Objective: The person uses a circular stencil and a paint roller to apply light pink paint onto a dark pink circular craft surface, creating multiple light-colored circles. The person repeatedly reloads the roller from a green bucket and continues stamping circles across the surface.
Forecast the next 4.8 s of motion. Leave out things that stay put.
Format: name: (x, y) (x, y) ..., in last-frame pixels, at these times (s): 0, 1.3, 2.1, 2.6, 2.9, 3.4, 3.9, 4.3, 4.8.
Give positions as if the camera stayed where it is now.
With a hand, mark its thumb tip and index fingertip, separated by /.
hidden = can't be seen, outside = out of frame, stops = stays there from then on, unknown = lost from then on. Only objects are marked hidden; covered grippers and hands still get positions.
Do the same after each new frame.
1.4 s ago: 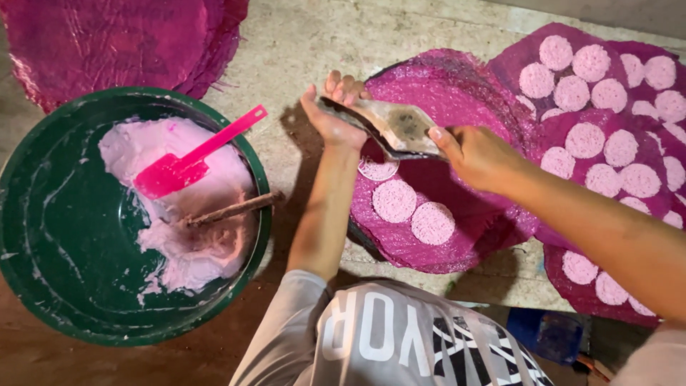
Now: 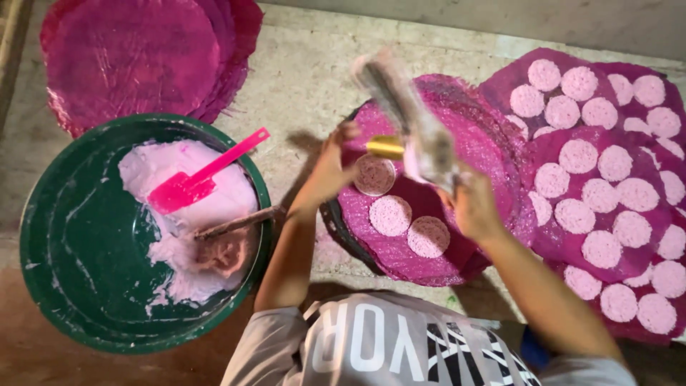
wooden dough press with brass nozzle: (420, 142) (469, 378) (200, 324) (44, 258) (29, 269) (69, 257) (30, 240) (21, 244) (11, 259)
flat wooden dough stick: (238, 224) (238, 224) (222, 216) (212, 211) (180, 216) (172, 226) (166, 221) (170, 238) (186, 208)
left hand: (362, 164)/(353, 124) outside/(462, 372) (150, 353)/(174, 326) (75, 262)/(61, 252) (56, 267)/outside (101, 261)/(96, 256) (58, 229)/(18, 220) (45, 239)/outside (32, 250)/outside
right hand: (465, 176)/(441, 191) outside/(544, 338) (294, 217)/(287, 223) (223, 236)/(209, 210) (177, 219)/(175, 206) (177, 253)/(139, 238) (184, 254)/(157, 234) (193, 257)/(161, 239) (189, 225)/(176, 206)

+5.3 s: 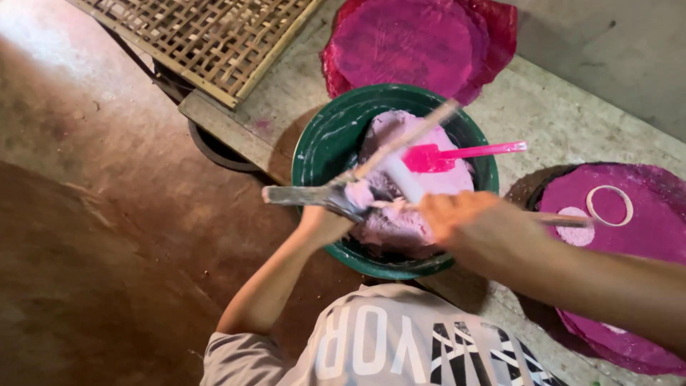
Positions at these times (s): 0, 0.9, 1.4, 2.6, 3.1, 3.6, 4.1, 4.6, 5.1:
wooden dough press with brass nozzle: (352, 188) (327, 155) (336, 159) (319, 141) (319, 144) (310, 136) (357, 170) (237, 133) (510, 266)
flat wooden dough stick: (472, 212) (384, 186) (376, 185) (376, 190) (381, 199) (405, 173) (415, 180) (405, 203) (422, 205)
left hand: (365, 199)/(364, 173) (343, 176)/(335, 159) (354, 178)/(350, 160) (322, 150)/(311, 132) (332, 160)/(302, 117) (335, 165)/(321, 135) (356, 179)/(351, 137) (294, 172)/(288, 148) (449, 287)/(468, 255)
right hand: (451, 228)/(434, 205) (390, 235)/(387, 181) (399, 206)/(392, 221) (404, 222)/(395, 196) (411, 219)/(394, 191) (424, 209)/(421, 180) (444, 195)/(427, 176) (435, 219)/(411, 180) (666, 246)/(649, 168)

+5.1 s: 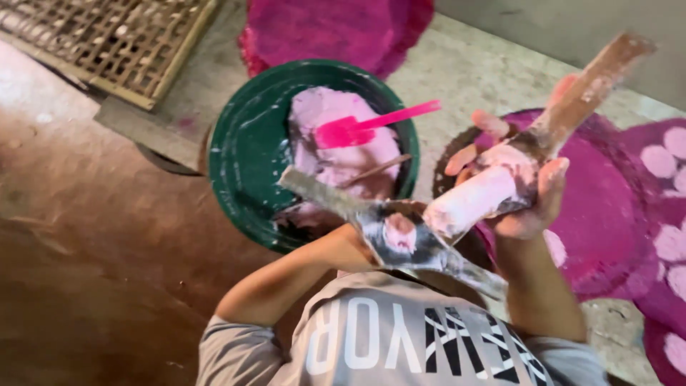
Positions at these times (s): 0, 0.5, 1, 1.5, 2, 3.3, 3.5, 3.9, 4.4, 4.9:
wooden dough press with brass nozzle: (439, 220) (499, 273) (566, 244) (636, 267) (657, 267) (657, 276) (652, 267) (640, 266) (550, 229) (540, 180)
white ring stencil: (541, 143) (541, 143) (541, 143) (541, 143) (541, 143) (541, 143) (514, 191) (504, 190) stops
round tray lined with magenta mesh: (557, 204) (557, 204) (557, 204) (539, 195) (552, 207) (558, 187) (546, 178) stops
left hand: (392, 251)/(407, 216) (470, 282)/(498, 259) (516, 242)/(545, 229) (466, 143)/(465, 134) (478, 239)/(470, 213) (467, 216)/(443, 185) (496, 228)/(510, 210) (485, 218)/(494, 204) (491, 132)/(552, 128) (477, 101)/(488, 104)
right hand: (563, 173)/(547, 99) (540, 310)/(562, 276) (611, 318)/(560, 260) (586, 308)/(585, 294) (605, 315)/(593, 274) (599, 315)/(597, 280) (597, 311)/(591, 276) (589, 309)/(586, 277) (598, 257)/(531, 273) (587, 195)/(559, 239)

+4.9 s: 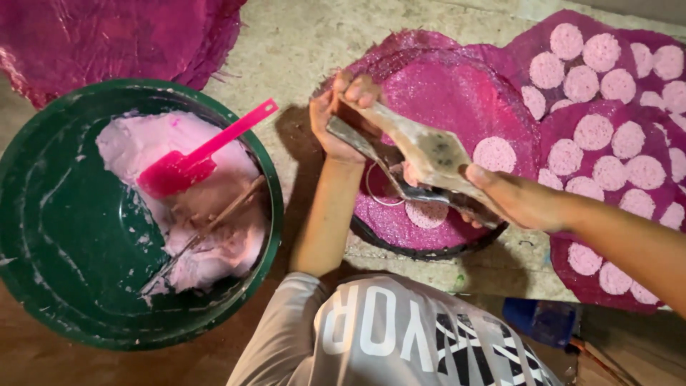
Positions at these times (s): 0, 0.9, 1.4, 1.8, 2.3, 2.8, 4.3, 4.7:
wooden dough press with brass nozzle: (422, 166) (402, 154) (410, 147) (404, 146) (517, 176) (534, 170) (391, 107) (410, 96)
white ring stencil: (387, 183) (387, 183) (387, 183) (387, 183) (390, 182) (391, 125) (395, 137) (395, 137)
left hand: (324, 92)/(338, 93) (304, 82)/(328, 85) (317, 77)/(344, 81) (322, 75)/(355, 58) (387, 209)/(384, 143) (382, 139)/(382, 91) (300, 41)/(322, 59) (318, 33)/(339, 51)
right hand: (475, 169)/(461, 213) (437, 173)/(435, 199) (452, 165)/(454, 199) (448, 171)/(429, 168) (549, 231)/(487, 194) (565, 228)/(506, 192) (429, 116)/(435, 141) (446, 106)/(455, 137)

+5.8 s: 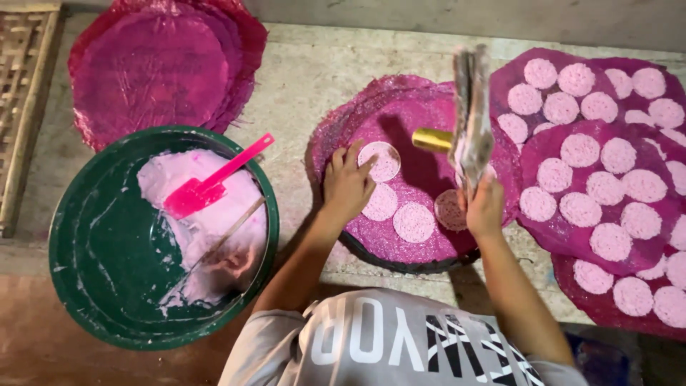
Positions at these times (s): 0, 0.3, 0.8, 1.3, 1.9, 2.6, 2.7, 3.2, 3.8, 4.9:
wooden dough press with brass nozzle: (469, 139) (515, 178) (547, 208) (432, 244) outside (76, 308) (67, 297) (93, 303) (94, 300) (113, 279)
flat wooden dough stick: (220, 242) (220, 242) (220, 242) (220, 242) (220, 242) (220, 242) (220, 242) (239, 226) (244, 290) (154, 263)
white ring stencil: (378, 162) (377, 165) (413, 169) (408, 182) stops
left hand: (368, 180)/(375, 158) (388, 182)/(360, 136) (420, 193)/(404, 139) (422, 263)/(415, 216) outside/(342, 380) (111, 346)/(136, 313) (110, 315)/(107, 298) (120, 300)/(94, 288) (129, 291)/(83, 275) (130, 299)/(82, 260)
right hand: (491, 174)/(462, 189) (529, 222)/(488, 227) (558, 254)/(511, 245) (481, 288)/(478, 269) outside (141, 226)/(95, 221) (196, 238)/(173, 225) (248, 232)/(243, 225) (255, 308)/(241, 285) (140, 305)/(126, 297)

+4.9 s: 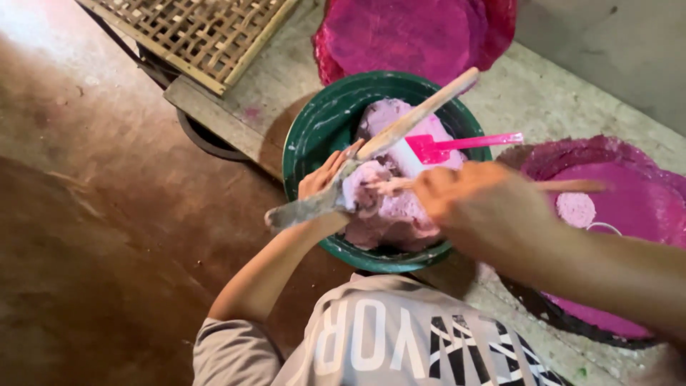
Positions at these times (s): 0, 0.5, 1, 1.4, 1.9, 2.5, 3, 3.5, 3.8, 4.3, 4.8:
wooden dough press with brass nozzle: (362, 177) (345, 176) (355, 184) (319, 156) (307, 126) (321, 115) (431, 180) (563, 338) (620, 339) (675, 303) (639, 237)
flat wooden dough stick: (482, 186) (508, 184) (498, 193) (482, 195) (392, 204) (407, 172) (399, 191) (391, 209) stops
left hand: (359, 200)/(356, 148) (357, 196)/(352, 153) (359, 192)/(356, 141) (335, 169)/(329, 147) (327, 135)/(308, 115) (342, 149)/(331, 117) (413, 235)/(432, 219) (533, 337)/(545, 314) (609, 367)/(619, 336) (612, 183)/outside (580, 156)/(596, 155)
right hand: (442, 210)/(434, 198) (483, 208)/(465, 197) (467, 215)/(457, 205) (467, 212)/(449, 189) (421, 222)/(404, 192) (422, 197)/(414, 164) (509, 206)/(494, 143) outside/(665, 375) outside outside/(644, 339) outside/(642, 294)

